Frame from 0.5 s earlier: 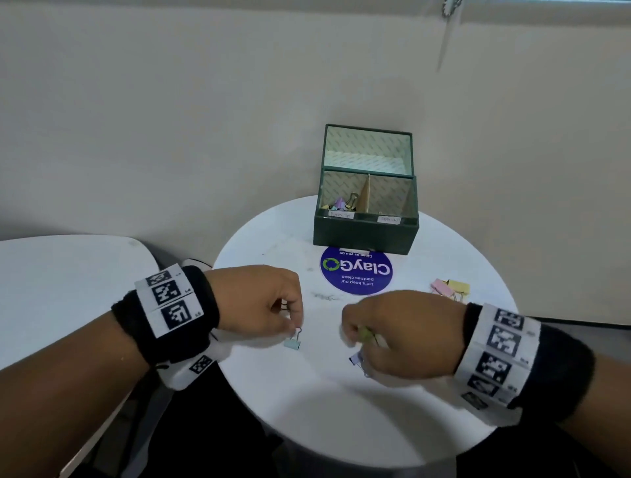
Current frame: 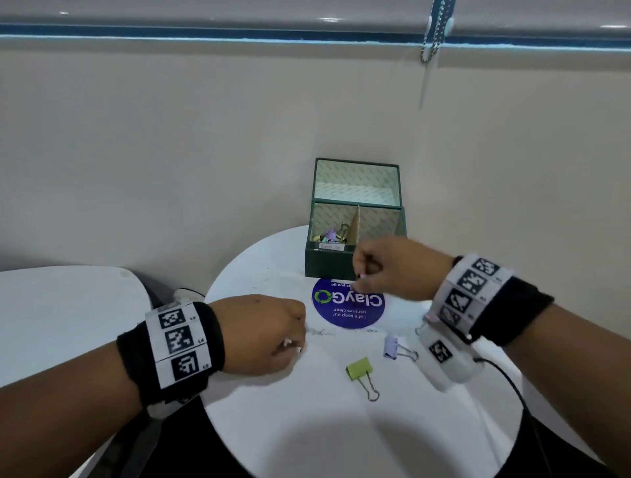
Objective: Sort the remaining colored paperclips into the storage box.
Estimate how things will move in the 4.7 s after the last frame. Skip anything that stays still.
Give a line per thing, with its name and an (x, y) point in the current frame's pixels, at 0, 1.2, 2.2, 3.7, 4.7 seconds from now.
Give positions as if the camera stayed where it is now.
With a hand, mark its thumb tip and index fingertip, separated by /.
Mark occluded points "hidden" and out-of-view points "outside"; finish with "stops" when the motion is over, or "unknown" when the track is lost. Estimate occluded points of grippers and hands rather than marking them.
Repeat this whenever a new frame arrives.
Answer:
lavender binder clip: (391, 347) (391, 347) (380, 354) hidden hidden
left hand: (297, 351)/(298, 354) (372, 396)/(367, 358) (392, 369)/(406, 354) (369, 320)/(370, 310) (348, 212)/(341, 191)
right hand: (353, 290)/(362, 282) (445, 324)/(438, 312) (423, 302)/(429, 302) (403, 222)/(397, 225) (464, 299)/(473, 300)

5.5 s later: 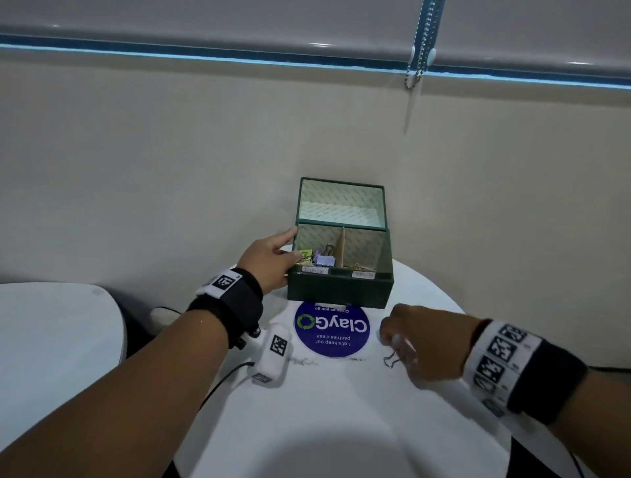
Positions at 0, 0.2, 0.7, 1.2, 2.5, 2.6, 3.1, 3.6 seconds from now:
pink binder clip: (400, 348) (379, 315) (327, 234) (341, 313) (336, 293) (314, 275) (300, 232) hidden
left hand: (299, 254)/(298, 227) (299, 252)/(297, 230) (296, 245)/(297, 225) (337, 311)/(344, 298) (340, 291)/(344, 293) (318, 275)/(320, 278) (301, 231)/(295, 232) (301, 241)/(299, 235)
right hand: (411, 362)/(392, 349) (390, 327)/(381, 328) (326, 242)/(325, 225) (350, 321)/(351, 316) (378, 332)/(366, 341) (385, 328)/(395, 327) (388, 218)/(384, 231) (382, 246)/(376, 228)

